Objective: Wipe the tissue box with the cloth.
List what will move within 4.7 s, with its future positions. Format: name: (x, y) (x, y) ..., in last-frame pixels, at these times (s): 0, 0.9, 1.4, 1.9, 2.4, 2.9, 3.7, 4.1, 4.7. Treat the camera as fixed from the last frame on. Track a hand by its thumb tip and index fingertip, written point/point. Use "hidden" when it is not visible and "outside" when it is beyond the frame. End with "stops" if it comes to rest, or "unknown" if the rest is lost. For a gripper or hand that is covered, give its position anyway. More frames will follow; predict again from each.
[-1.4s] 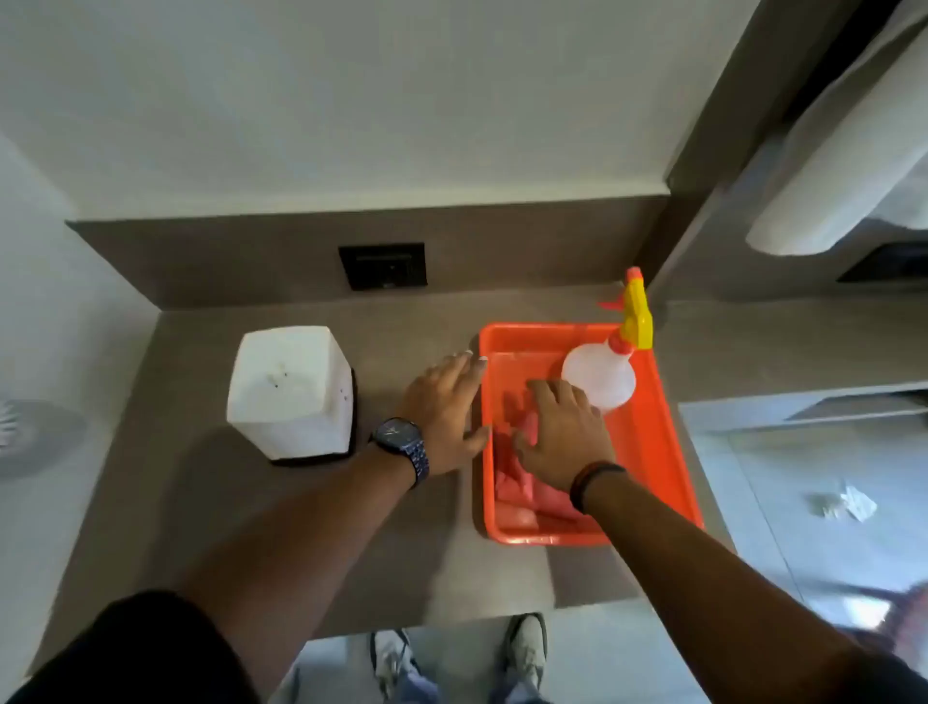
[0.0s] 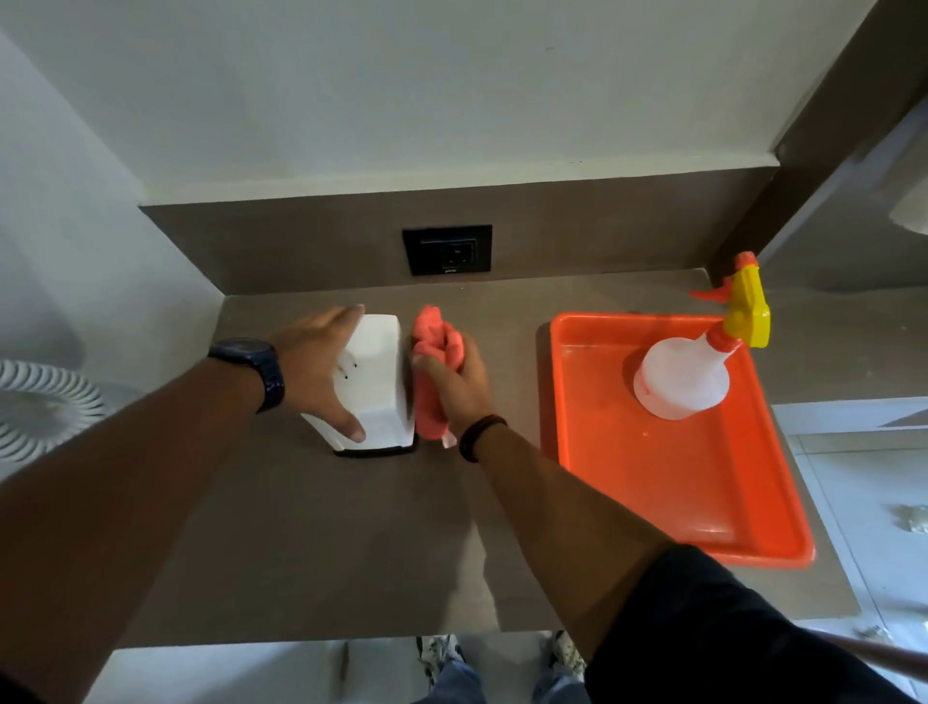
pink-red cloth: (432, 370) (413, 379) (409, 354) (410, 344) (408, 357) (408, 374) (397, 339) (379, 356) (355, 343)
white tissue box: (365, 386) (365, 384) (368, 382) (369, 388) (365, 387) (364, 387) (368, 381) (350, 401) (347, 396)
left hand: (366, 440)/(360, 303) (363, 438)/(365, 311) (362, 438)/(365, 318) (359, 442)/(362, 314) (360, 443)/(362, 314) (363, 443)/(363, 312) (389, 427)/(352, 301) (360, 431)/(315, 299) (367, 421)/(317, 292)
right hand: (410, 357)/(427, 337) (407, 347)/(401, 350) (407, 344)/(411, 327) (404, 317)/(398, 344) (401, 345)/(390, 356) (402, 360)/(392, 365) (399, 314)/(387, 335) (321, 364)/(326, 333) (340, 363)/(333, 340)

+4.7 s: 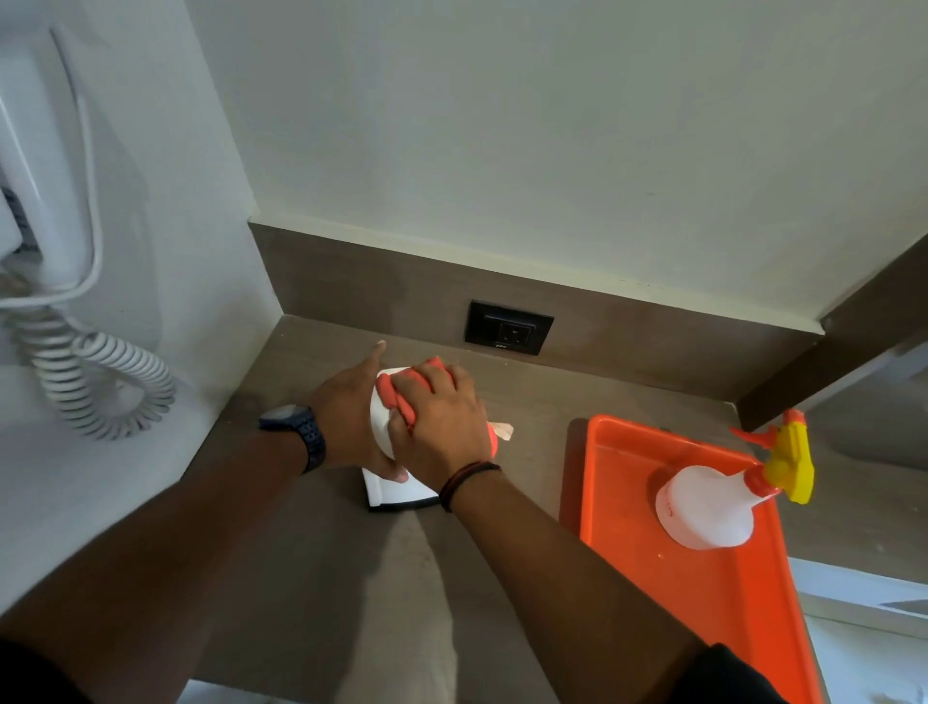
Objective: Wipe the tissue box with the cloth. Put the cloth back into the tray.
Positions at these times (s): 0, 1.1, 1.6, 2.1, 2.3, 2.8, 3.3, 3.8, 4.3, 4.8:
pink-red cloth: (420, 399) (507, 409) (540, 433) (491, 439) (451, 422) (445, 401) (450, 407) (448, 426) (448, 435) (572, 445)
white tissue box: (396, 446) (442, 427) (432, 428) (416, 432) (409, 432) (410, 428) (411, 426) (413, 426) (411, 429) (421, 439)
left hand: (411, 476)/(389, 340) (492, 444)/(410, 375) (449, 442)/(406, 372) (403, 480)/(429, 344) (403, 477)/(424, 364) (404, 478)/(425, 380) (405, 481)/(427, 368) (404, 478)/(428, 369) (407, 479)/(430, 365) (481, 486)/(476, 345)
right hand: (398, 412)/(395, 389) (508, 388)/(505, 389) (553, 401)/(554, 398) (494, 406)/(490, 410) (451, 397)/(451, 381) (454, 389)/(460, 371) (457, 393)/(442, 393) (457, 410)/(439, 405) (462, 407)/(446, 414) (581, 412)/(567, 438)

